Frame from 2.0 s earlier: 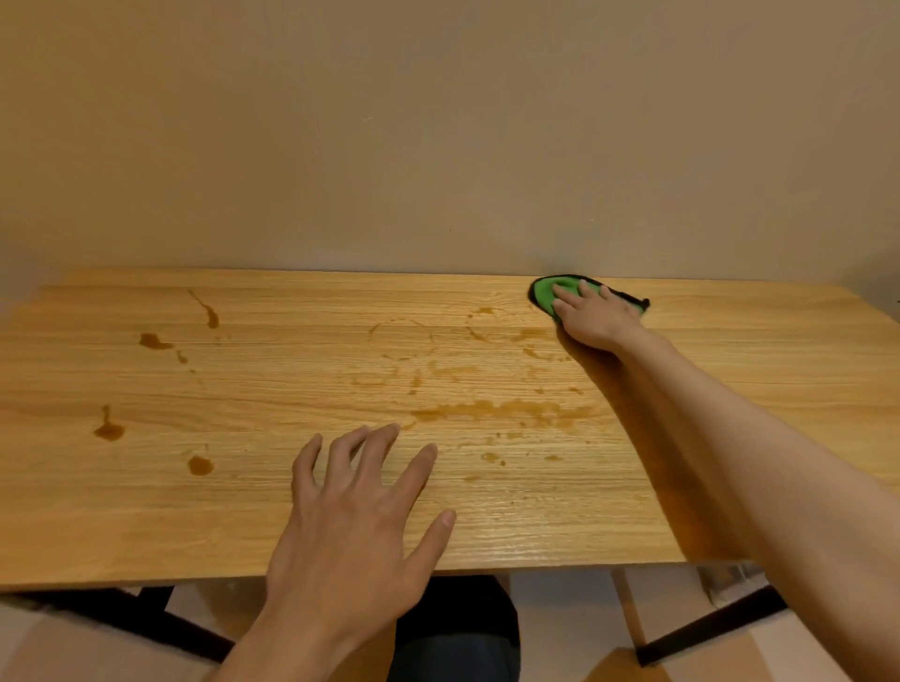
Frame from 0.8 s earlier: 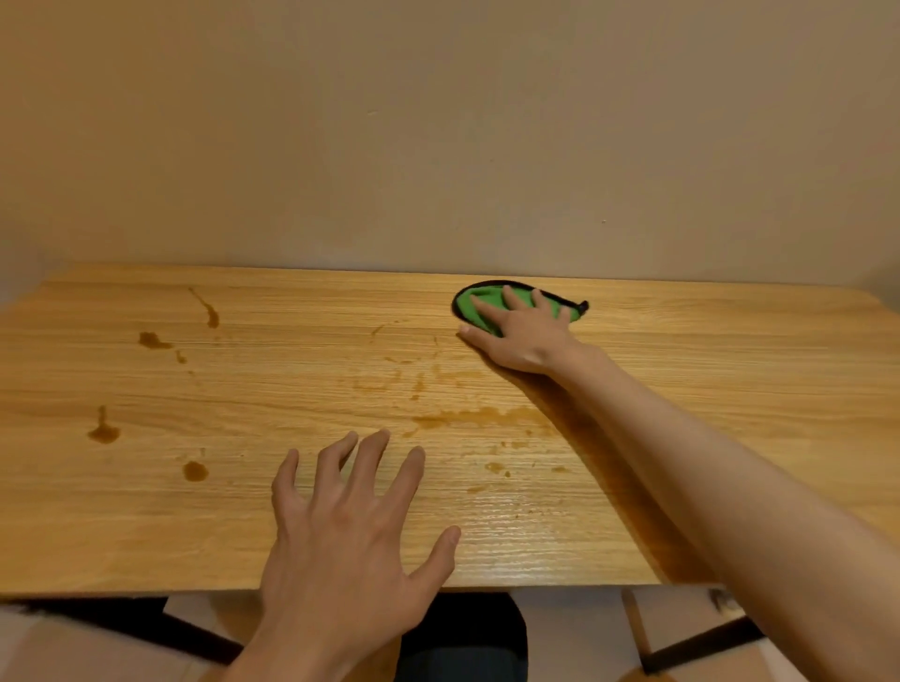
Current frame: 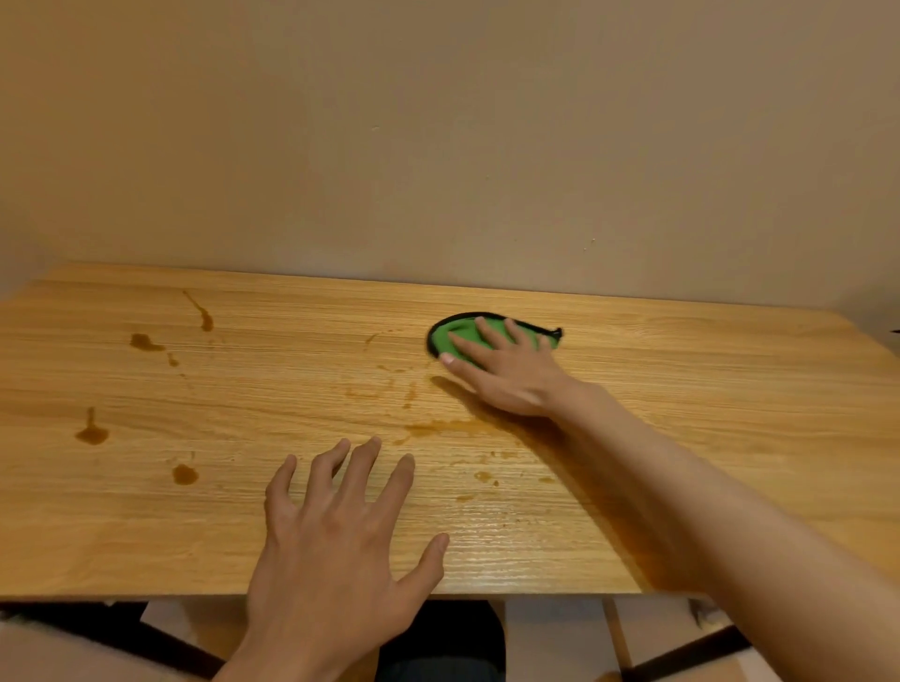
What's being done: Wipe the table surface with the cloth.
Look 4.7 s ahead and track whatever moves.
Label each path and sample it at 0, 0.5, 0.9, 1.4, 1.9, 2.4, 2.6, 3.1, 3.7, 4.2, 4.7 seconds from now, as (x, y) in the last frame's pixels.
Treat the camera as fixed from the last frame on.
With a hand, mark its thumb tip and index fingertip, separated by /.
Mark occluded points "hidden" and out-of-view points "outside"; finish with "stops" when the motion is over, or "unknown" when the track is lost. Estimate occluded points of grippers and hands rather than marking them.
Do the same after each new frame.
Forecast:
green cloth with black trim: (485, 339) (569, 360) (514, 368) (561, 375) (655, 397) (649, 500) (741, 472) (680, 525) (558, 537) (831, 534) (560, 496)
right hand: (445, 358)/(449, 332) (577, 347)/(558, 323) (479, 383)/(471, 342) (534, 389)/(518, 355) (634, 400)/(617, 369) (646, 527)/(602, 464) (706, 478)/(693, 434) (667, 543)/(625, 482) (529, 567)/(516, 522) (792, 524)/(778, 476) (522, 506)/(510, 450)

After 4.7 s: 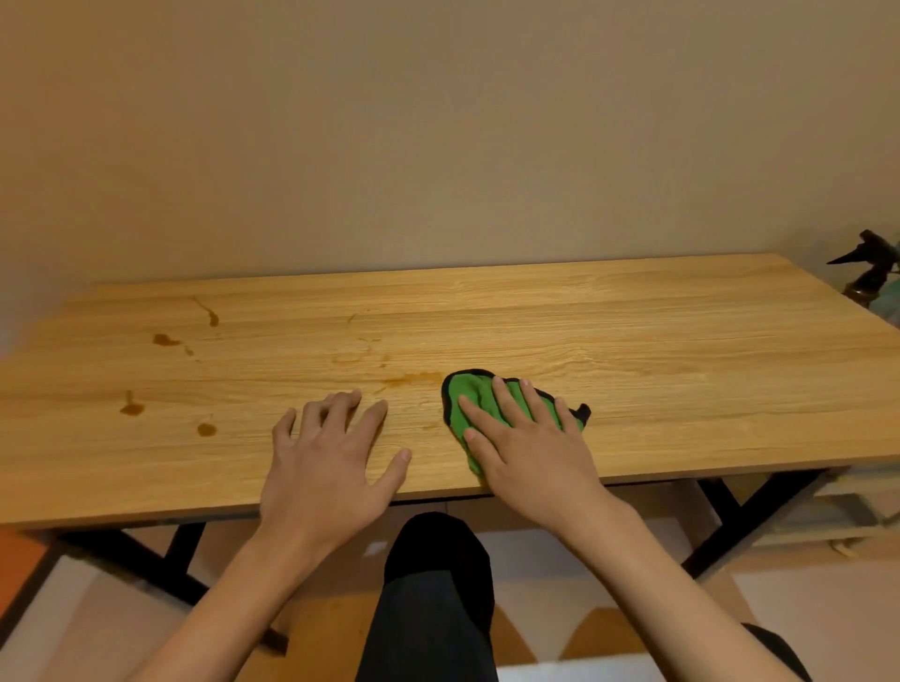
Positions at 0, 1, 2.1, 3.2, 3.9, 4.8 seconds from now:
green cloth with black trim: (502, 415) (428, 365) (479, 277) (375, 344) (413, 374) (428, 443)
left hand: (403, 450)/(378, 420) (336, 446)/(325, 400) (340, 448)/(327, 409) (340, 450)/(313, 415) (340, 448)/(316, 405) (340, 450)/(316, 407)
right hand: (469, 423)/(462, 386) (400, 373)/(397, 346) (456, 280)/(461, 267) (353, 363)/(340, 342) (385, 398)/(371, 368) (396, 473)/(389, 432)

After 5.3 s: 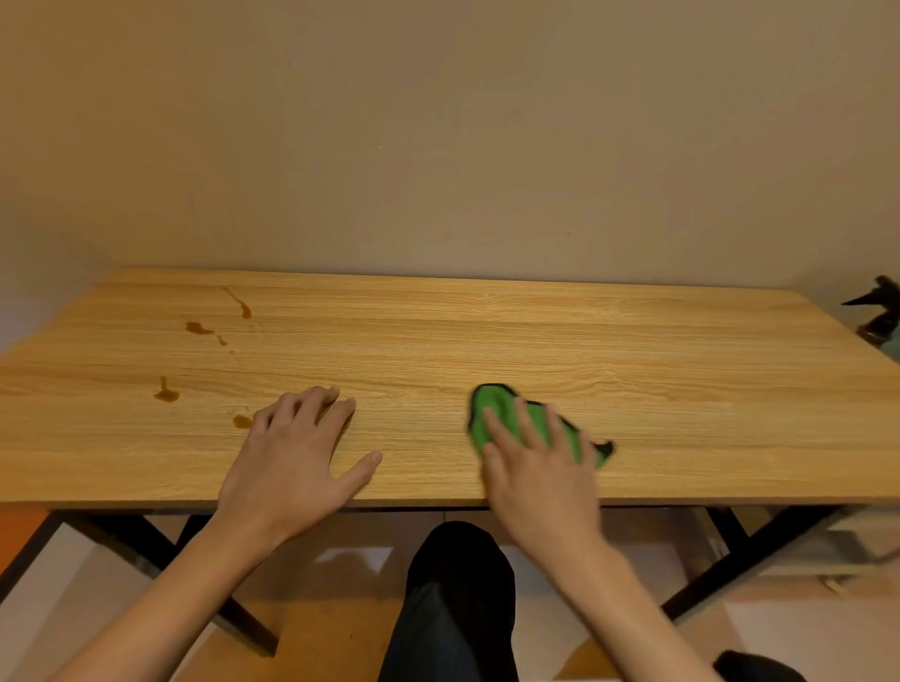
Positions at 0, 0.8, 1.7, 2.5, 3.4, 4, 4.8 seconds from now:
green cloth with black trim: (526, 429) (472, 348) (367, 303) (380, 318) (180, 286) (217, 292) (129, 295)
left hand: (376, 448)/(350, 408) (378, 449)/(353, 405) (380, 445)/(358, 386) (132, 436)/(115, 405) (140, 456)/(119, 420) stops
right hand: (494, 436)/(490, 394) (436, 354)/(436, 333) (346, 312)/(343, 296) (361, 329)/(355, 307) (161, 294)/(154, 282) (208, 299)/(196, 289) (108, 306)/(100, 294)

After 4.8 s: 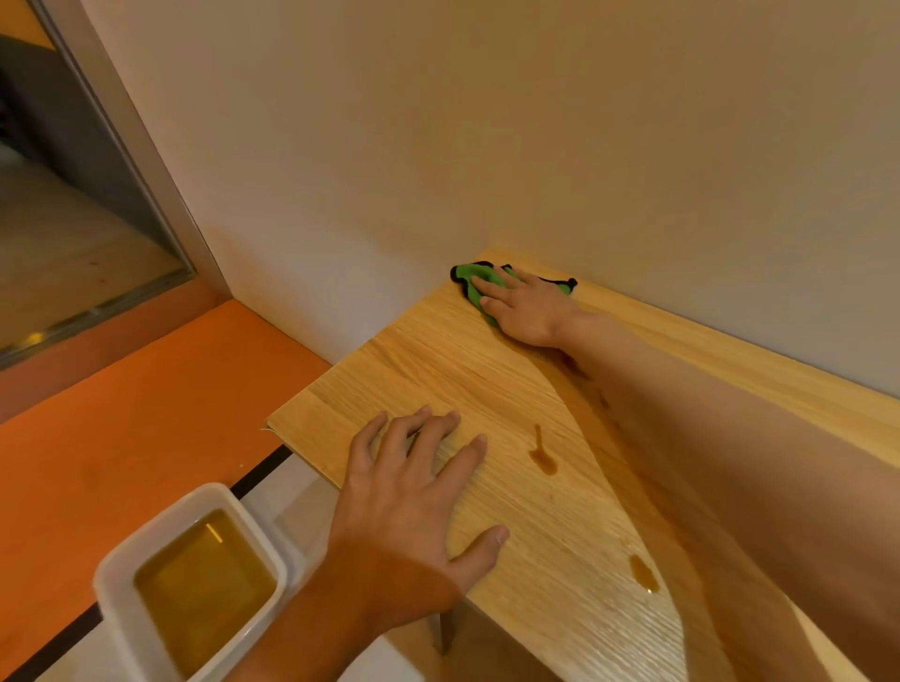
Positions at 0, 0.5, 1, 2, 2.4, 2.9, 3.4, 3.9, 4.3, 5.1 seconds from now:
green cloth with black trim: (502, 288) (654, 360) (663, 356) (821, 462) (667, 433) (435, 341) (622, 431) (870, 602) (582, 449) (585, 464)
left hand: (496, 530)/(475, 451) (495, 520)/(472, 450) (498, 522)/(475, 451) (497, 522)/(470, 453) (498, 517)/(471, 452) (495, 513)/(470, 453) (487, 514)/(468, 450) (500, 525)/(470, 455) (498, 519)/(466, 448) (493, 516)/(461, 460)
right hand: (484, 297)/(475, 277) (645, 366)/(622, 338) (638, 365)/(624, 335) (839, 490)/(761, 430) (668, 458)/(616, 404) (429, 355)/(401, 335) (635, 456)/(578, 412) (865, 667)/(770, 531) (564, 478)/(531, 422) (590, 498)/(541, 447)

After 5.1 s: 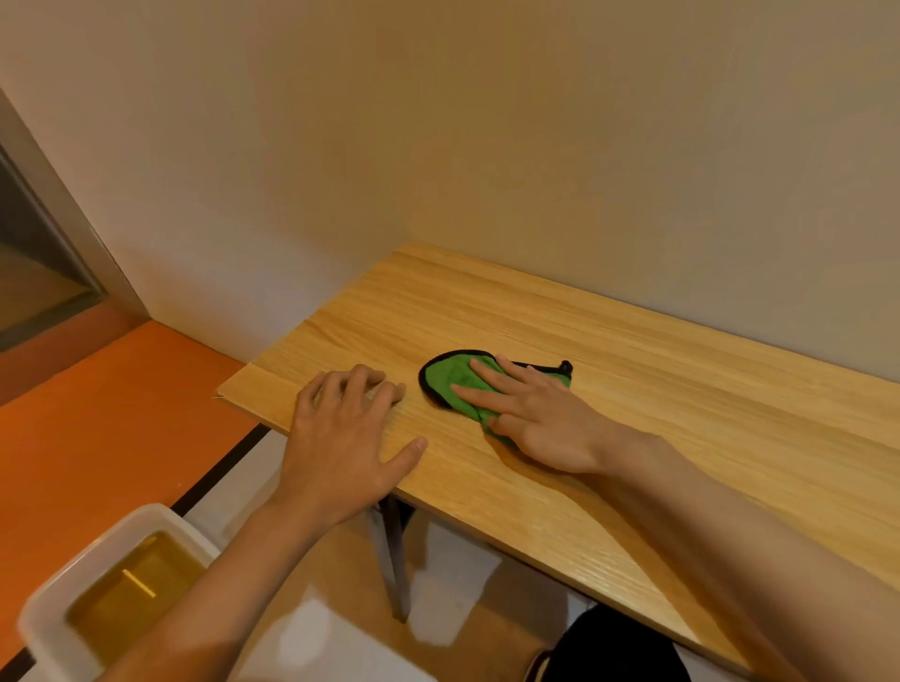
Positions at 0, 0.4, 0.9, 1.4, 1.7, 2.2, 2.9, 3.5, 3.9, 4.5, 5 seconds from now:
green cloth with black trim: (485, 388) (647, 498) (491, 440) (774, 549) (514, 481) (786, 591) (714, 532) (556, 476) (479, 451) (459, 451) (433, 394)
left hand: (418, 435)/(392, 402) (419, 441)/(393, 405) (415, 439)/(409, 397) (418, 439)/(415, 397) (416, 442)/(415, 395) (429, 447)/(414, 394) (429, 451)/(416, 396) (428, 448)/(413, 395) (341, 378)/(353, 350) (354, 409)/(351, 364) (370, 415)/(357, 356)
right hand: (491, 412)/(452, 381) (655, 547)/(594, 492) (475, 475)/(441, 426) (740, 576)/(685, 492) (469, 508)/(459, 448) (709, 591)/(691, 519) (620, 559)/(639, 472) (505, 542)/(492, 458) (426, 528)/(422, 438) (405, 526)/(409, 435) (371, 421)/(390, 375)

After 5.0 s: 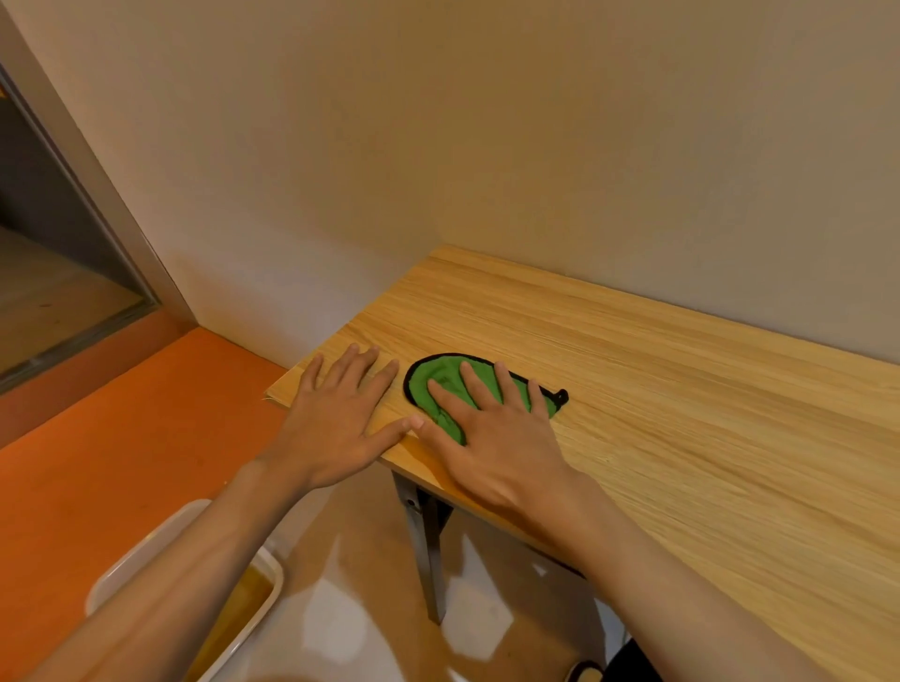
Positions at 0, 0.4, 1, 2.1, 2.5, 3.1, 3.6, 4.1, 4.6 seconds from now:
green cloth with black trim: (471, 395) (711, 458) (617, 428) (635, 396) outside (651, 344) (836, 372) (804, 491) outside
left hand: (410, 415)/(395, 358) (413, 416)/(395, 364) (482, 428)/(454, 361) (584, 482)/(554, 393) (588, 480)/(555, 394) (586, 473)/(557, 389) (584, 476)/(558, 392) (673, 499)/(655, 436) outside
right hand: (412, 421)/(428, 376) (660, 483)/(655, 423) (556, 448)/(564, 397) (583, 406)/(587, 374) (889, 461)/(875, 432) (600, 343)/(608, 328) (799, 355)/(797, 343) (821, 538)/(762, 475) outside

